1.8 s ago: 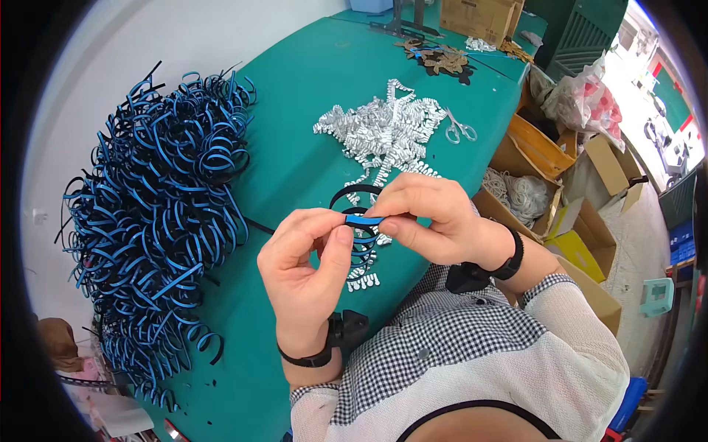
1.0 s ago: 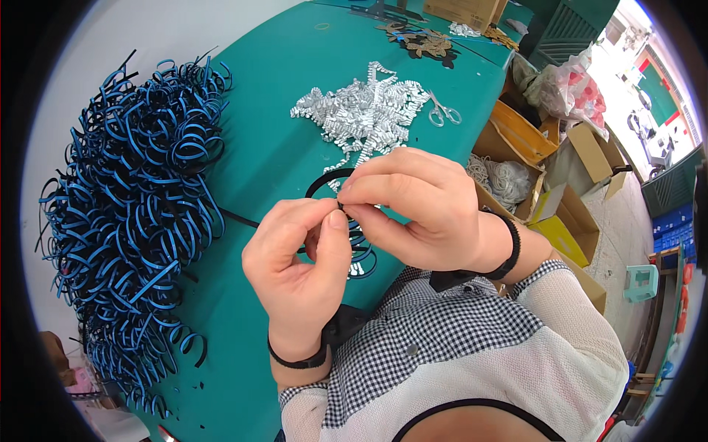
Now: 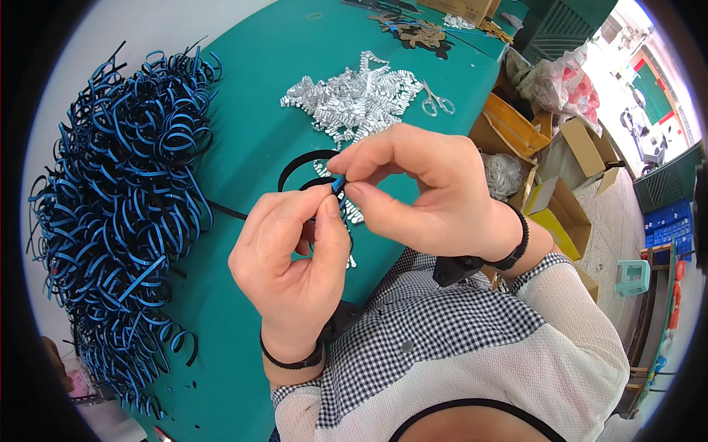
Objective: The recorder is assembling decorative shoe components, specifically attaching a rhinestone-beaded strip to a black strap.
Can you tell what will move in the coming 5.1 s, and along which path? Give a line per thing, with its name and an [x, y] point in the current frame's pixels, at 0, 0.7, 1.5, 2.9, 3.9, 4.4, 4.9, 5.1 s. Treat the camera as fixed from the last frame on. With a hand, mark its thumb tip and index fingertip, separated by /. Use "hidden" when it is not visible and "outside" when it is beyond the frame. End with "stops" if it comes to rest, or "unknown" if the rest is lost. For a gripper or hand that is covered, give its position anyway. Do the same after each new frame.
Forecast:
black coiled strap: [304, 158] [303, 161] [305, 157] [316, 170] [236, 159] [330, 176] [353, 178] [356, 160]
blue backing strip: [338, 182] [345, 184] [348, 183] [363, 154] [358, 193] [363, 219] [382, 203] [390, 183]
left hand: [332, 204]/[328, 186] [337, 208]/[334, 191] [337, 205]/[336, 183] [236, 186]/[257, 171] [173, 201]/[185, 181] [247, 176]/[270, 169] [244, 182]/[269, 172] [244, 198]/[249, 177]
right hand: [356, 194]/[353, 177] [366, 191]/[363, 183] [366, 189]/[364, 180] [392, 170]/[383, 144] [443, 211]/[439, 208] [371, 202]/[379, 189] [390, 182]/[371, 167] [400, 167]/[385, 148]

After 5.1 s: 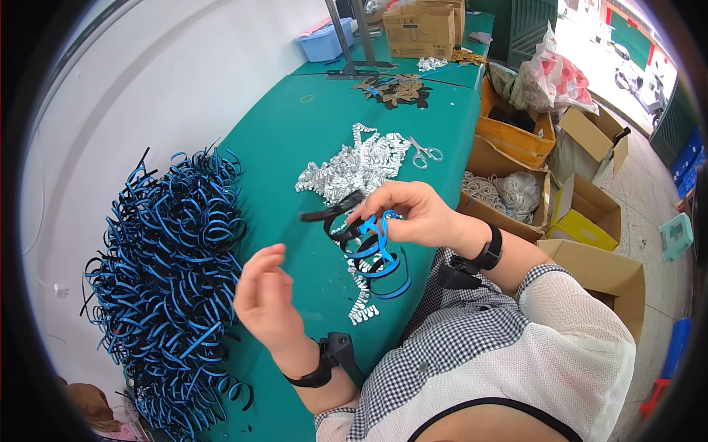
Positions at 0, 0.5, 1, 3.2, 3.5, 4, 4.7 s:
black coiled strap: [345, 232] [358, 236] [340, 246] [292, 253] [301, 267] [287, 251] [271, 235]
blue backing strip: [374, 243] [380, 251] [359, 248] [373, 247] [386, 275] [398, 204] [386, 220]
left hand: [273, 270]/[274, 256] [343, 254]/[341, 240] [329, 259]/[324, 247] [255, 265]/[244, 253] [263, 269]/[250, 255] [242, 270]/[231, 256] [229, 264]/[218, 257]
right hand: [380, 229]/[364, 219] [389, 237]/[365, 222] [380, 264]/[379, 236] [426, 244]/[410, 201] [387, 240]/[379, 244] [484, 176]/[474, 192] [459, 205]/[458, 211]

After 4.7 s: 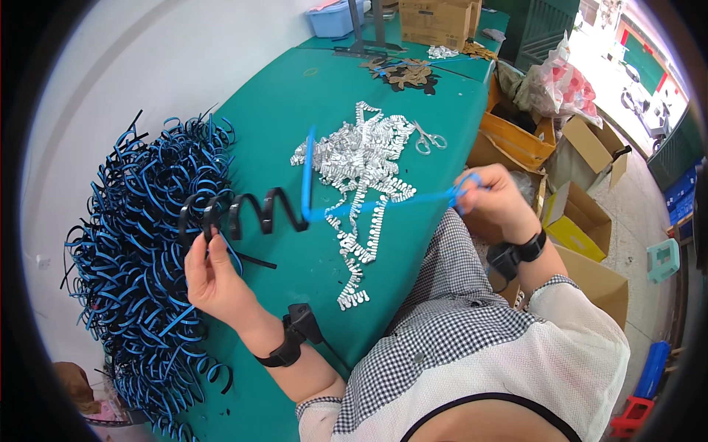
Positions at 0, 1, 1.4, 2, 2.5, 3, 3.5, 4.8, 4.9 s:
black coiled strap: [263, 210] [245, 252] [235, 261] [312, 245] [381, 234] [365, 236] [347, 252] [274, 274] [269, 270]
blue backing strip: [387, 203] [524, 236] [495, 226] hidden hidden hidden hidden hidden hidden
left hand: [215, 238]/[204, 230] [194, 242]/[192, 229] [193, 244]/[189, 230] [271, 240]/[264, 227] [372, 247]/[371, 229] [359, 262]/[341, 229] [315, 259]/[306, 229] [252, 266]/[245, 248] [247, 265]/[240, 247]
right hand: [466, 196]/[463, 202] [505, 241]/[501, 227] [506, 228]/[506, 227] [494, 193]/[492, 185] [394, 220]/[371, 194] [383, 218]/[370, 209] [349, 225]/[337, 219] [290, 239]/[269, 224] [297, 230]/[279, 213]

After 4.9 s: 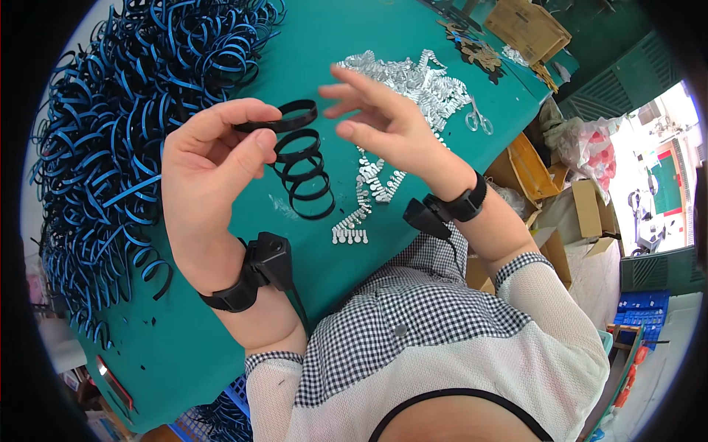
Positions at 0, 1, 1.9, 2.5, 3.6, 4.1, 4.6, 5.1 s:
black coiled strap: [299, 157] [322, 153] [377, 175] [397, 197] [396, 132] [398, 93] [397, 88] [398, 84]
silver rhinestone strip: [363, 199] [386, 198] [425, 160] [395, 155] [420, 158] [410, 138] [410, 126] [406, 126]
left hand: [273, 138]/[272, 111] [303, 110]/[308, 97] [348, 148]/[373, 118] [365, 152]/[403, 124] [368, 126]/[374, 113] [387, 134]/[398, 121] [396, 143]/[402, 121] [393, 142]/[397, 119]
right hand: [346, 127]/[334, 98] [388, 178]/[375, 195] [425, 176]/[402, 150] [415, 155]/[411, 145] [437, 167]/[431, 154] [425, 139]/[428, 131] [421, 134]/[430, 126] [422, 132]/[453, 130]

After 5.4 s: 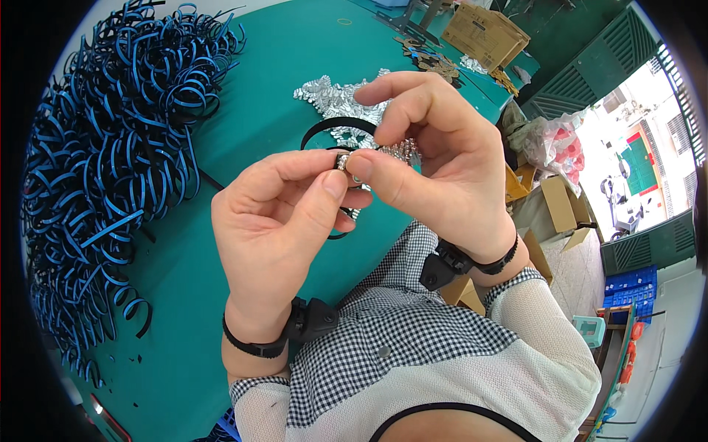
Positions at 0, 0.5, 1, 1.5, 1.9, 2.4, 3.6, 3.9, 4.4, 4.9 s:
black coiled strap: [337, 123] [328, 129] [335, 126] [329, 214] [359, 225] [345, 214] [321, 180] [329, 141] [329, 134] [350, 141]
silver rhinestone strip: [343, 162] [345, 160] [349, 155] [357, 166] [370, 163] [366, 180] [348, 163] [357, 164] [340, 186] [363, 193]
left hand: [333, 175]/[340, 155] [335, 176]/[344, 147] [340, 175]/[345, 148] [328, 159]/[335, 144] [315, 158]/[340, 149] [328, 172]/[337, 171] [299, 163]/[302, 150] [305, 158]/[307, 146] [312, 158]/[308, 142] [305, 169]/[311, 153]
right hand: [362, 164]/[389, 151] [364, 164]/[366, 142] [362, 158]/[370, 157] [367, 154]/[360, 141] [376, 189]/[375, 162] [369, 204]/[369, 178] [383, 141]/[359, 160] [388, 186]/[386, 181] [371, 221]/[392, 216] [400, 218]/[411, 220]

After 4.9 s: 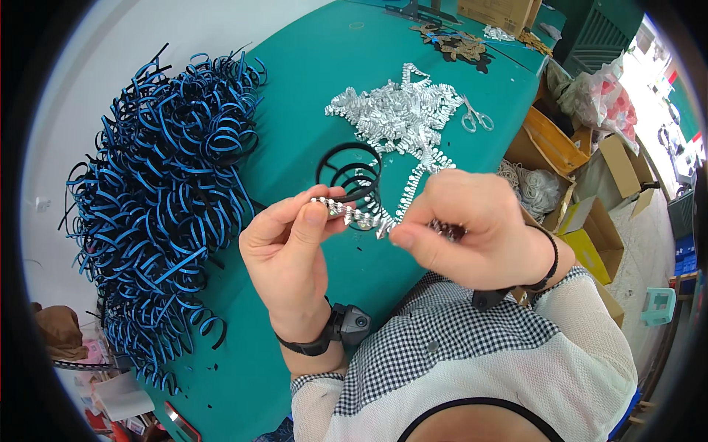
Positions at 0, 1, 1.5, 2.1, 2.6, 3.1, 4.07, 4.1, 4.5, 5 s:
black coiled strap: [350, 171] [319, 169] [322, 178] [333, 191] [349, 189] [376, 220] [403, 231] [402, 231] [403, 255] [400, 276]
silver rhinestone strip: [367, 219] [353, 232] [345, 227] [337, 218] [342, 221] [342, 223] [367, 214] [365, 213] [404, 212] [416, 224]
left hand: [313, 207]/[318, 190] [313, 210]/[312, 189] [283, 220]/[296, 201] [264, 227]/[283, 208] [257, 225]/[282, 215] [255, 219]/[280, 211] [294, 192]/[324, 192] [296, 189]/[328, 189] [292, 202]/[358, 178] [354, 234]/[358, 220]
right hand: [403, 238]/[418, 236] [391, 262]/[396, 256] [394, 243]/[402, 236] [389, 219]/[400, 206] [398, 208]/[400, 197] [399, 211]/[405, 190] [413, 210]/[401, 203] [416, 207]/[405, 203] [460, 199]/[439, 201] [468, 197]/[452, 209]

